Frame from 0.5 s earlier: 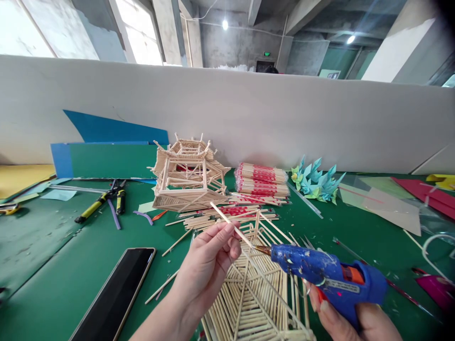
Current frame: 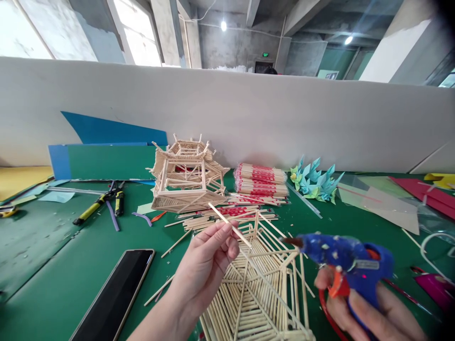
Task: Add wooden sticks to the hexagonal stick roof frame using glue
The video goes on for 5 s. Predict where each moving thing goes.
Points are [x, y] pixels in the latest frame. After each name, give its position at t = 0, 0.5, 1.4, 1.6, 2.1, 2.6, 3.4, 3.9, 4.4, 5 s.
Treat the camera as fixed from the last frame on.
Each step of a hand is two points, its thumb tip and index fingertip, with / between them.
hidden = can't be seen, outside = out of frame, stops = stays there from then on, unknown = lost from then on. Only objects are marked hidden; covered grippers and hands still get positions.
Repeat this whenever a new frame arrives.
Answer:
thin wooden stick: [230, 225] [243, 207] [253, 221] [253, 222] [253, 224] [253, 225] [253, 221] [255, 225] stops
left hand: [236, 228]/[240, 225] [250, 215]/[249, 231] [253, 219]/[246, 231] [252, 221]/[244, 231] [253, 222]/[248, 236] [252, 223]/[247, 237] [250, 225]/[244, 233] [251, 226]/[246, 235] [250, 228]/[247, 238] [251, 228]/[247, 239]

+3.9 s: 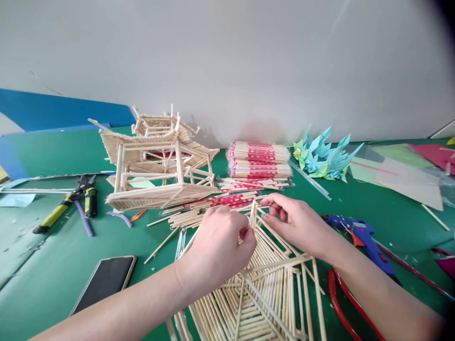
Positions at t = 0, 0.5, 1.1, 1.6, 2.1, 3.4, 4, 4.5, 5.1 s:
thin wooden stick: [252, 227] [252, 228] [252, 230] [253, 228] [254, 227] [250, 239] [246, 239] stops
left hand: [245, 230]/[239, 245] [245, 234]/[240, 250] [245, 233]/[241, 250] [245, 236]/[239, 251] [246, 235]/[240, 249] [248, 235]/[236, 254] [228, 269]/[235, 269] [231, 268]/[238, 275] [232, 269]/[240, 273]
right hand: [264, 217]/[260, 208] [266, 216]/[256, 203] [266, 217]/[257, 204] [267, 215]/[256, 202] [268, 216]/[256, 205] [272, 213]/[265, 203] [250, 262]/[252, 269] [249, 260]/[248, 268] [249, 260]/[245, 266]

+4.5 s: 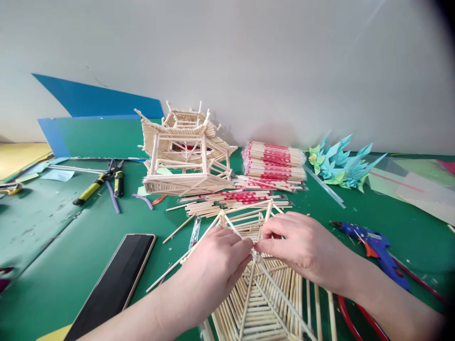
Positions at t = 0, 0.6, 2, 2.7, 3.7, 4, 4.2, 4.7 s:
left hand: [249, 252]/[253, 260] [249, 253]/[255, 259] [250, 265]/[257, 250] [251, 265]/[250, 262] stops
right hand: [266, 247]/[263, 255] [266, 247]/[261, 253] [273, 253]/[264, 256] [267, 252]/[252, 253] stops

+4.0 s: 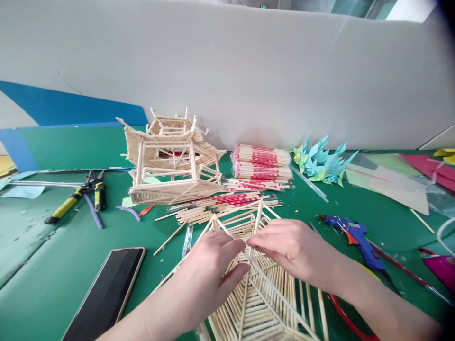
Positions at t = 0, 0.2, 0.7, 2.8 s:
thin wooden stick: [256, 225] [256, 225] [256, 225] [271, 248]
left hand: [243, 263]/[242, 266] [243, 263]/[244, 264] [245, 263]/[245, 264] [177, 242]/[174, 223]
right hand: [259, 249]/[247, 253] [258, 249]/[248, 252] [258, 249]/[247, 251] [372, 256]/[376, 250]

